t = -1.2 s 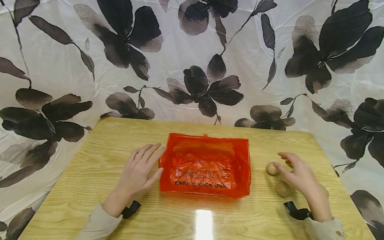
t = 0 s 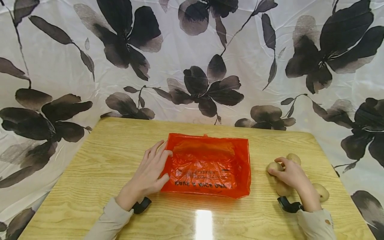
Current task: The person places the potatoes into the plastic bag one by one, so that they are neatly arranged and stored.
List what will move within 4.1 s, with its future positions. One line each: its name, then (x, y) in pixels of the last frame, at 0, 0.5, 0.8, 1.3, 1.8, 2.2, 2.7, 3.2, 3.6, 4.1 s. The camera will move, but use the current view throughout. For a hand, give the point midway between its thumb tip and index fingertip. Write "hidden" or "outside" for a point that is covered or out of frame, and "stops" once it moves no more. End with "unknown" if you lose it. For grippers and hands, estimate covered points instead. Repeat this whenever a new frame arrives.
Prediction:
small yellow potato: (274, 169) (274, 169) (274, 169) (273, 166) (272, 161) (270, 157) (265, 152) (256, 150) (242, 150) (223, 151)
right hand: (265, 164) (265, 165) (264, 165) (263, 163) (262, 158) (260, 154) (256, 149) (246, 148) (232, 149) (214, 151)

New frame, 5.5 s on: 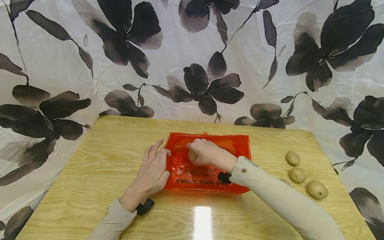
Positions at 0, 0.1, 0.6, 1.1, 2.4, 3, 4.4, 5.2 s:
right hand: (188, 157) (187, 157) (184, 155) (183, 155) (205, 138) (245, 122) (282, 139) (283, 157)

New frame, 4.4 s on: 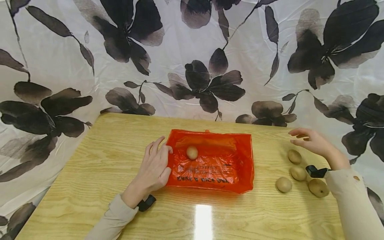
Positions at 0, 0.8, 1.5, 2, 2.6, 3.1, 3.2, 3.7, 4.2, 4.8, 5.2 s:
small yellow potato: (295, 157) (294, 156) (294, 154) (297, 151) (293, 145) (288, 140) (286, 139) (278, 136) (267, 135) (249, 138) (235, 144)
right hand: (283, 137) (284, 155) (284, 154) (287, 150) (282, 144) (277, 140) (276, 139) (269, 137) (257, 136) (241, 139) (228, 146)

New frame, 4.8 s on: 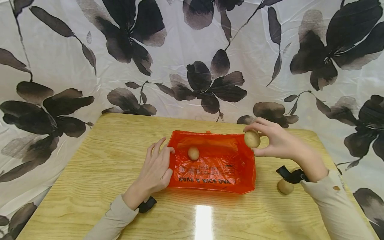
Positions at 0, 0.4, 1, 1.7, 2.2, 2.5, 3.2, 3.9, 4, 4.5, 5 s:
small yellow potato: (252, 139) (238, 145) (222, 151) (209, 158) (208, 159) (208, 159) (208, 155) stops
right hand: (243, 140) (230, 147) (214, 153) (203, 161) (203, 163) (202, 161) (202, 153) (203, 154) (203, 154) (203, 154) (207, 155)

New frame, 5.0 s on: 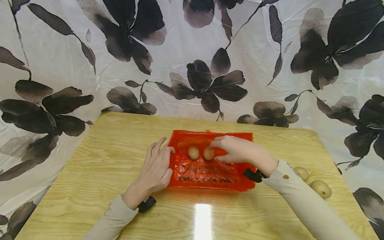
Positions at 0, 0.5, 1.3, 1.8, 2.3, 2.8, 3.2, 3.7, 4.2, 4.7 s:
small yellow potato: (285, 187) (285, 187) (285, 187) (285, 187) (285, 187) (286, 186) (286, 186) (287, 182) (285, 176) (281, 168)
right hand: (207, 154) (229, 148) (278, 153) (279, 174) (276, 185) (275, 187) (274, 185) (275, 181) (274, 177) (271, 171)

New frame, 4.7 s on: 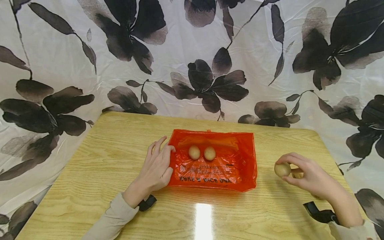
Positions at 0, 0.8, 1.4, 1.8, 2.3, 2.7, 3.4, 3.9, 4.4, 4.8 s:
small yellow potato: (283, 169) (271, 154) (254, 148) (244, 145) (232, 148) (225, 151) (221, 152) (222, 153) hidden hidden
right hand: (273, 172) (263, 159) (247, 151) (235, 149) (224, 151) (220, 152) (215, 151) (215, 152) unknown

